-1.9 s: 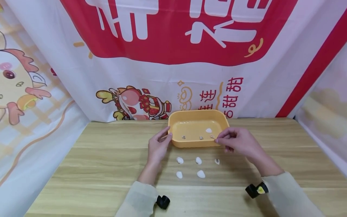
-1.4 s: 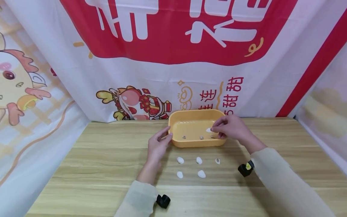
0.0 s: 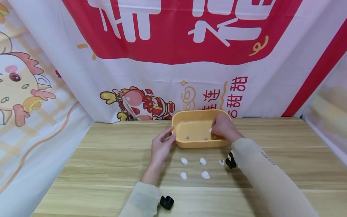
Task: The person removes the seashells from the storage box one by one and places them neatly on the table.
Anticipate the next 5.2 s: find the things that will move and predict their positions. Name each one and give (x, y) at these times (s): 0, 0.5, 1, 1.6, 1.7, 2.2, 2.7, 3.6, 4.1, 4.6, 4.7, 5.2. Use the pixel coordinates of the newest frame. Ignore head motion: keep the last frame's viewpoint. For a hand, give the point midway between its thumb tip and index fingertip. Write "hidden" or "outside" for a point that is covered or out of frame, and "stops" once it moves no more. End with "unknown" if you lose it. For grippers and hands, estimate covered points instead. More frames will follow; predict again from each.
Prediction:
white seashell: (210, 130) hidden hidden (208, 130) (208, 131) (203, 127) (201, 125) (206, 137) (209, 146) (220, 160) (222, 164) (229, 175)
right hand: (209, 131) (210, 131) (212, 131) (205, 132) (205, 132) (200, 129) (197, 125) (203, 137) (206, 145) (216, 160) (218, 163) (225, 175)

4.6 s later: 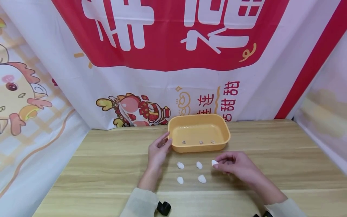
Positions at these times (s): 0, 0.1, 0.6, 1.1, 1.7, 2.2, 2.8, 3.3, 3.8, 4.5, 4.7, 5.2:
white seashell: (215, 163) (217, 166) (224, 177) (222, 179) stops
right hand: (211, 163) (213, 166) (220, 177) (219, 180) (217, 180) (217, 179) (219, 173) (209, 145) (197, 135) (191, 134) (190, 135) (185, 138)

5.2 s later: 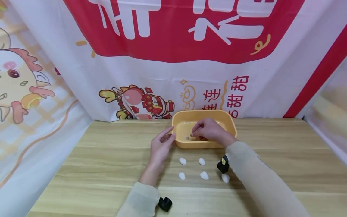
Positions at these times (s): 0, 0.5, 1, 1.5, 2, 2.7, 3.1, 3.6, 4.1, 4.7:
small gray-white seashell: (188, 138) (188, 138) (188, 138) (187, 139) (187, 139) (187, 138) (186, 133) (189, 126) (190, 126) (192, 131)
right hand: (189, 134) (186, 136) (185, 137) (184, 138) (185, 138) (184, 138) (184, 131) (186, 125) (187, 124) (189, 131)

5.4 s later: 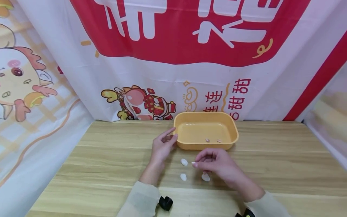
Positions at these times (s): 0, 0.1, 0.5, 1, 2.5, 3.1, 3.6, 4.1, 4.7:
small gray-white seashell: (194, 163) (193, 168) (191, 183) (186, 192) (183, 198) stops
right hand: (192, 162) (192, 169) (189, 183) (185, 192) (180, 195) (193, 183) (198, 176) (201, 169) (205, 147)

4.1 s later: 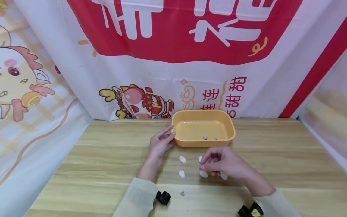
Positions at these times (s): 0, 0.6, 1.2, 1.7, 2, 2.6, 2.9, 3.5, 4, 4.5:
right hand: (199, 166) (202, 144) (198, 132) (201, 137) (201, 137) (200, 136) stops

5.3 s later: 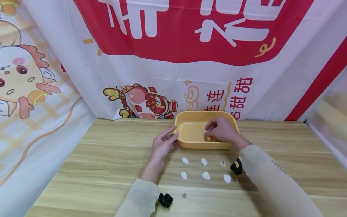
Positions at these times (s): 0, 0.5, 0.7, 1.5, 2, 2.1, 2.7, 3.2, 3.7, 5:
small gray-white seashell: (205, 131) (204, 127) (205, 125) (204, 130) (205, 144) (204, 148) (209, 167) (217, 177) (211, 189) (208, 193)
right hand: (202, 132) (202, 128) (202, 126) (202, 131) (202, 145) (202, 148) (206, 167) (214, 177) (207, 190) (203, 193)

